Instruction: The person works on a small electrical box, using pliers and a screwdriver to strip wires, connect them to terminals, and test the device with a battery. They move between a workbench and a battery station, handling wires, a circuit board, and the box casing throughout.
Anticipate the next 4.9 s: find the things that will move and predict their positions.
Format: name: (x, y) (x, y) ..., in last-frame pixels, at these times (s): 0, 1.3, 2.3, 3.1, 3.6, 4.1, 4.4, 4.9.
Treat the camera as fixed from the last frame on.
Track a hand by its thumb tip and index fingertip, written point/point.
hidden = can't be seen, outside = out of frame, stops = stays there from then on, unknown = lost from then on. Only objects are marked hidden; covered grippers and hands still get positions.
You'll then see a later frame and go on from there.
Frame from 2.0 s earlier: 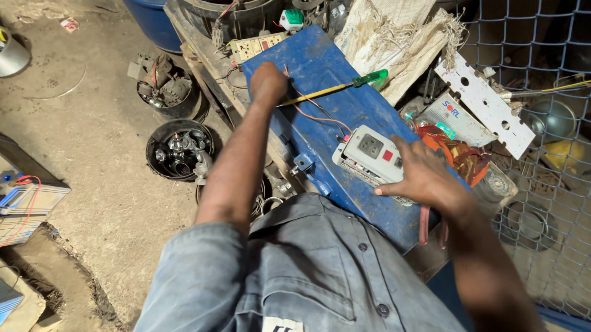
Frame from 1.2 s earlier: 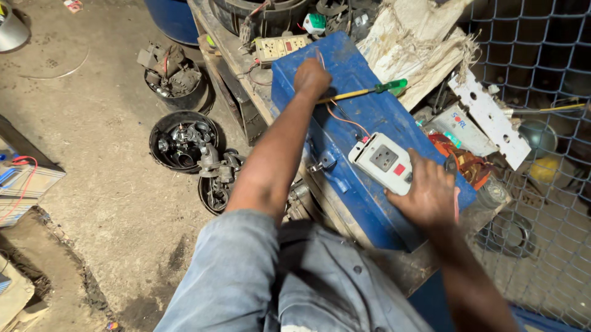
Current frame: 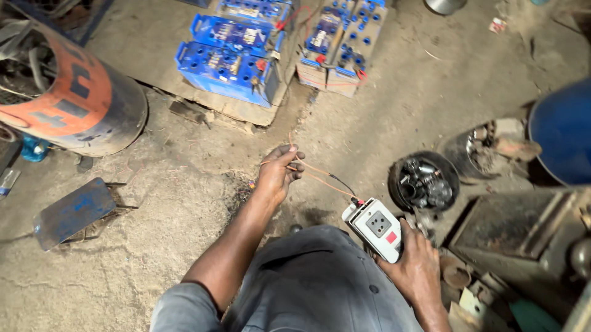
grey electrical box with circuit board: (380, 236) (303, 49) (308, 59) (319, 5) outside outside outside outside
grey socket cover with red switch: (383, 231) (303, 46) (308, 57) (320, 1) outside outside outside outside
orange wire lead: (323, 183) (257, 84) (263, 86) (280, 65) (278, 42) hidden hidden hidden
orange wire lead with black section: (327, 173) (253, 73) (261, 75) (276, 46) (274, 12) outside outside outside
left hand: (293, 149)/(295, 148) (223, 60)/(224, 61) (228, 52)/(231, 53) (253, 36)/(253, 37) (259, 20)/(260, 21) outside outside outside
right hand: (378, 257)/(406, 218) (326, 85)/(322, 60) (332, 95)/(324, 77) (323, 52)/(326, 30) (317, 38)/(325, 24) outside (313, 9)/outside (317, 8)/outside

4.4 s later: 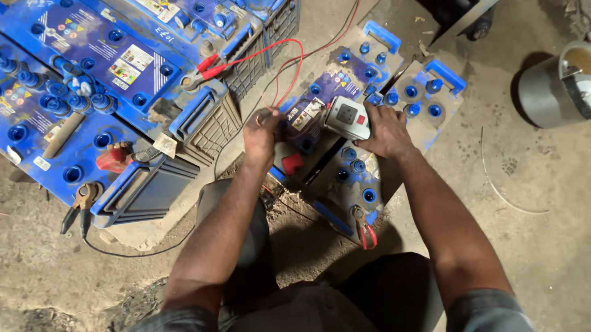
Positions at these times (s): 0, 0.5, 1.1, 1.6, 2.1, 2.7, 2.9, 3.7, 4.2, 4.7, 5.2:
grey electrical box with circuit board: (356, 122) (354, 119) (357, 88) stops
grey socket cover with red switch: (356, 118) (357, 116) (360, 83) stops
orange wire lead: hidden hidden hidden (306, 89) (303, 101) (309, 96) (310, 98) (303, 99) (308, 98) (314, 96) (321, 110)
orange wire lead with black section: (296, 94) (294, 87) (293, 76) (295, 68) (289, 67) (298, 78) (299, 78) (293, 78) (297, 87) (300, 94) (305, 110)
left hand: (276, 115)/(278, 114) (272, 128)/(275, 128) (292, 97)/(294, 92) (319, 144)/(319, 99) (304, 132)/(313, 96) (317, 139)/(320, 114) (315, 138)/(315, 103) (308, 139)/(307, 103) (325, 151)/(330, 117) (321, 136)/(322, 101) (315, 151)/(330, 116)
right hand: (357, 147)/(368, 103) (364, 148)/(365, 97) (362, 116)/(363, 109) (393, 177)/(393, 172) (381, 165)/(380, 161) (342, 175)/(370, 172) (336, 178)/(370, 170) (338, 175)/(371, 162) (378, 176)/(377, 173) (355, 196)/(346, 175) (357, 169)/(361, 163)

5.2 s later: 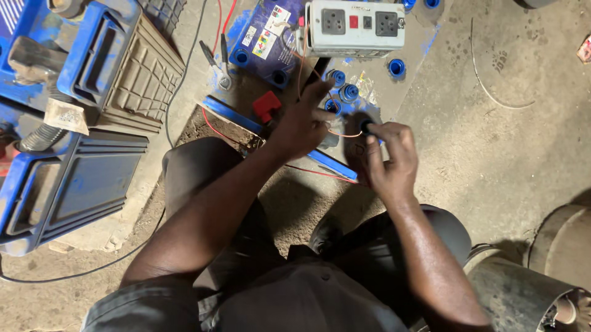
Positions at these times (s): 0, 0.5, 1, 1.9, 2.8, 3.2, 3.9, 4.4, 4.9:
orange wire lead: (319, 74) (320, 89) (329, 96) (337, 98) (339, 103) (375, 108) (352, 107) (347, 109) (363, 114)
orange wire lead with black section: (299, 78) (297, 95) (248, 24) (252, 17) (253, 24) (265, 42) (262, 38) (252, 45) (246, 57)
left hand: (321, 125)/(331, 79) (331, 147)/(341, 101) (277, 71)/(272, 60) (210, 42)/(209, 40) (211, 55)/(214, 52) (216, 50)/(217, 44) (224, 55)/(227, 51) (208, 55)/(209, 54) (203, 70)/(202, 67)
right hand: (371, 138)/(374, 129) (335, 156)/(338, 142) (364, 122)/(370, 119) (365, 134)/(370, 129) (367, 136)/(371, 133) (416, 132)/(422, 129) (380, 140)/(384, 135) (373, 144)/(377, 137) (393, 130)/(396, 128)

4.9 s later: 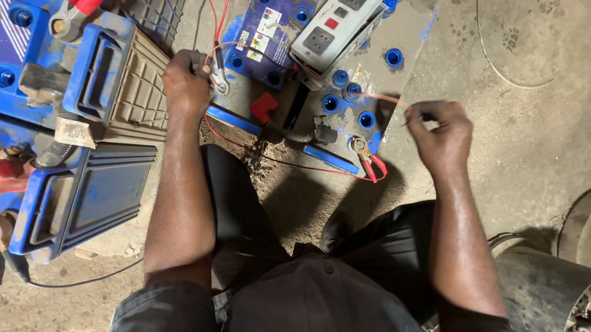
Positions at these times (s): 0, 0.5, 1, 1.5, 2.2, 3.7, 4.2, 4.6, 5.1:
grey electrical box with circuit board: (339, 33) (339, 33) (339, 33) (354, 27) (399, 41) outside outside outside outside
grey socket cover with red switch: (335, 24) (335, 24) (335, 24) (351, 16) (390, 23) outside outside outside outside
orange wire lead: (374, 96) (360, 103) (355, 116) (343, 111) (305, 177) outside outside outside outside
orange wire lead with black section: (248, 48) (247, 49) (260, 61) hidden hidden hidden hidden hidden hidden
left hand: (206, 66)/(205, 63) (205, 69)/(207, 65) (228, 65)/(222, 52) (350, 67)/(319, 15) (364, 100)/(334, 9) outside outside outside outside
right hand: (408, 112)/(412, 109) (393, 124)/(399, 123) (389, 140)/(389, 131) (379, 137)/(380, 131) (372, 206)/(371, 189) outside outside outside outside

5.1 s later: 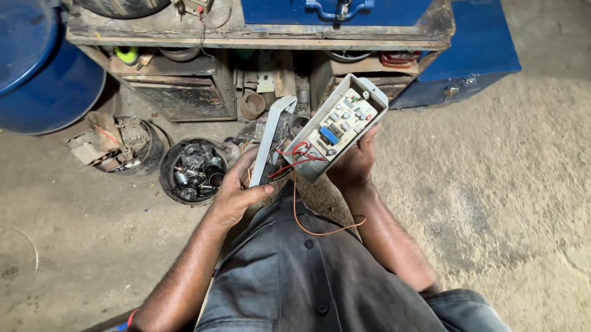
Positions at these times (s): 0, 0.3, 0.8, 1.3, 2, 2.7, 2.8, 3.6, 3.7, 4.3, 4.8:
grey electrical box with circuit board: (336, 127) (337, 121) (344, 104) (408, 43) outside outside outside outside outside outside outside
grey socket cover with red switch: (272, 141) (272, 127) (284, 104) (353, 46) outside outside outside outside outside outside outside
orange wire lead: (311, 232) (303, 225) (312, 193) (405, 106) (430, 53) outside outside outside stops
left hand: (270, 190)/(267, 147) (271, 175)/(268, 134) (280, 149)/(279, 113) (350, 91)/(338, 62) (400, 7)/outside outside outside outside outside outside outside
right hand: (379, 125)/(337, 101) (373, 117)/(329, 93) (372, 100)/(343, 77) (440, 41)/(409, 19) outside outside outside outside outside outside outside

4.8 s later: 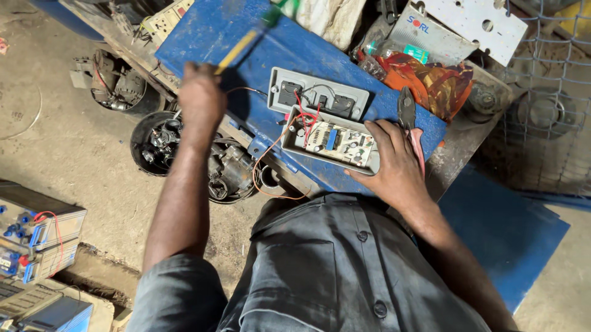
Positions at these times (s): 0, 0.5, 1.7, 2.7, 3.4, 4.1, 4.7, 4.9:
grey electrical box with circuit board: (331, 141) (331, 141) (331, 141) (328, 146) (324, 149) (330, 155) (325, 146) (330, 148)
yellow screwdriver with green handle: (235, 52) (220, 82) (342, 104) (418, 167) (420, 156) (447, 170) (403, 125) (364, 109)
left hand: (211, 80)/(215, 69) (289, 121)/(285, 120) (363, 148)/(356, 140) (366, 169)/(391, 147) (395, 169)/(388, 146) (409, 175)/(398, 141) (388, 157)/(379, 134) (380, 150)/(352, 135)
right hand: (350, 173)/(370, 123) (347, 187)/(371, 132) (380, 161)/(380, 147) (561, 179)/(471, 156) (587, 160)/(482, 144) (515, 146)/(491, 103) (450, 125)/(436, 91) (378, 154)/(382, 141)

